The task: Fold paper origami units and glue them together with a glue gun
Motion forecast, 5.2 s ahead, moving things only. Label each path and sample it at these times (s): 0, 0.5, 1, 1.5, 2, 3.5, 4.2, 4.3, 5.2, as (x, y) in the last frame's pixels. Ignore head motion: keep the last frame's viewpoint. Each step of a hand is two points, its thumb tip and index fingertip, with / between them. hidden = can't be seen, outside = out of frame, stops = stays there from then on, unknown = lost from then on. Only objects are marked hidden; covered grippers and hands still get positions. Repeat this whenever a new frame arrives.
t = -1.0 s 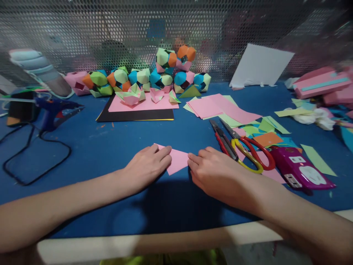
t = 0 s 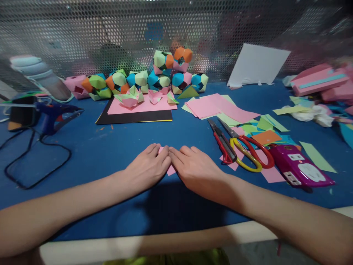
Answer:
small pink origami paper square: (170, 163) (173, 160) (173, 160) (172, 145) (171, 147) (162, 156) (162, 156) (162, 156) (166, 166)
left hand: (163, 161)/(168, 155) (161, 158)/(155, 157) (165, 166)/(172, 149) (164, 144)/(159, 153) (159, 142)/(157, 134) (150, 143)/(151, 147) (150, 143)/(151, 147) (150, 143)/(151, 147) (164, 156)/(169, 156)
right hand: (179, 163)/(169, 152) (199, 166)/(200, 174) (182, 166)/(183, 156) (175, 151)/(179, 121) (183, 144)/(180, 123) (173, 161)/(162, 159) (173, 163)/(165, 161) stops

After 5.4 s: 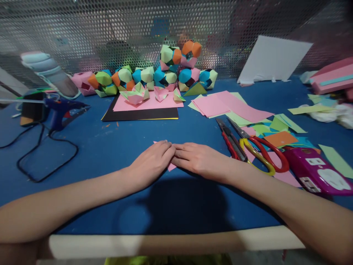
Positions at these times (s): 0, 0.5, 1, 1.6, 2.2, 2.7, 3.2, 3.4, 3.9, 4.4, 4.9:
small pink origami paper square: (172, 165) (173, 160) (176, 156) (175, 155) (172, 157) (172, 159) (172, 157) (173, 157) (176, 157) (174, 136) (175, 141)
left hand: (169, 156)/(174, 155) (167, 156)/(170, 157) (164, 154)/(161, 156) (163, 146)/(164, 143) (163, 145)/(167, 148) (164, 157)/(166, 161) (156, 154)/(156, 158) (154, 150)/(152, 155) (166, 155)/(173, 152) (166, 141)/(164, 148) (165, 138)/(163, 134)
right hand: (178, 163)/(170, 162) (182, 164)/(174, 161) (206, 159)/(198, 166) (195, 153)/(189, 153) (191, 157)/(183, 159) (191, 159)/(174, 159) unknown

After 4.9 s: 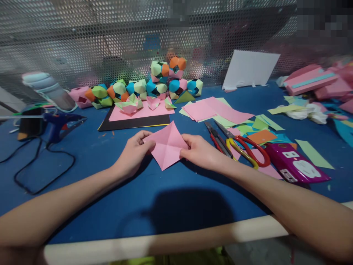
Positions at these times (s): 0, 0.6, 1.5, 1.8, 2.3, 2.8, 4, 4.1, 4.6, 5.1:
small pink origami paper square: (167, 145) (172, 153) (166, 149) (164, 148) (164, 149) (163, 149) (165, 151) (165, 151) (166, 153) (167, 154)
left hand: (157, 143)/(155, 139) (161, 142)/(160, 138) (162, 148)/(162, 139) (159, 146)/(161, 139) (161, 148)/(162, 140) (161, 148)/(161, 139) (160, 148)/(162, 139) (160, 148)/(162, 138) (161, 149)/(162, 145) (160, 148)/(163, 145)
right hand: (182, 152)/(176, 150) (184, 151)/(176, 150) (177, 142)/(178, 138) (174, 144)/(176, 143) (174, 143)/(177, 144) (173, 148)/(175, 146) (177, 144)/(176, 136) (177, 144)/(176, 137) (178, 143)/(175, 134) (177, 149)/(175, 139)

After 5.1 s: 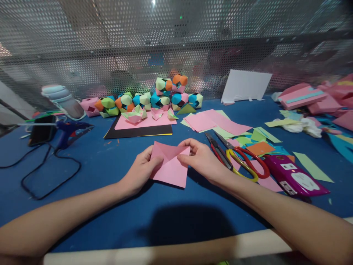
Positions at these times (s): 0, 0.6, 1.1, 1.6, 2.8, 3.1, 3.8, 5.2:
small pink origami paper square: (170, 163) (170, 162) (171, 166) (172, 171) (168, 174) stops
left hand: (164, 157)/(166, 154) (164, 155)/(167, 150) (165, 155)/(168, 158) (170, 160)/(173, 160) (171, 162)/(170, 167) (171, 162)/(170, 166) (165, 156)/(165, 162) (166, 166)/(170, 169)
right hand: (179, 158)/(178, 149) (181, 153)/(179, 144) (179, 153)/(179, 141) (176, 154)/(175, 158) (173, 167)/(171, 163) (176, 161)/(177, 167) (175, 161)/(173, 167) (177, 165)/(172, 166)

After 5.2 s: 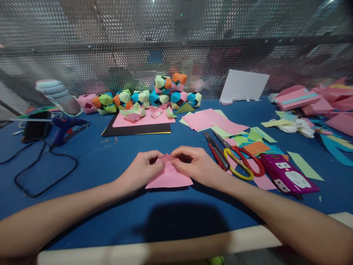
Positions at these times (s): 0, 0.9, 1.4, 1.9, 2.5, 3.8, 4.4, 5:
right hand: (176, 163)/(170, 163) (178, 166)/(164, 168) (172, 162)/(170, 163) (173, 160)/(173, 165) (176, 162)/(178, 166) (173, 166)/(173, 170) (172, 164)/(169, 169) (176, 162)/(171, 167)

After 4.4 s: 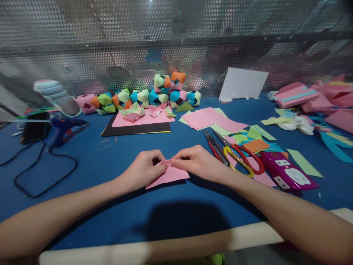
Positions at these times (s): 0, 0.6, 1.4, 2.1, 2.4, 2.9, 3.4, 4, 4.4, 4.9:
small pink origami paper square: (169, 173) (170, 171) (169, 178) (171, 165) (173, 165) (170, 166) (169, 171) (169, 169) (169, 167) (171, 171)
left hand: (170, 163)/(165, 169) (168, 161)/(170, 168) (168, 167)/(167, 169) (165, 159)/(160, 160) (167, 160)/(160, 161) (166, 160)/(156, 160) (168, 162)/(161, 161) (165, 161)/(159, 161) stops
right hand: (172, 163)/(169, 168) (176, 160)/(171, 166) (172, 165)/(170, 171) (175, 158)/(169, 147) (179, 154)/(173, 140) (176, 157)/(173, 152) (173, 158)/(174, 163) (175, 163)/(168, 166) (179, 142)/(173, 148) (166, 161)/(164, 160)

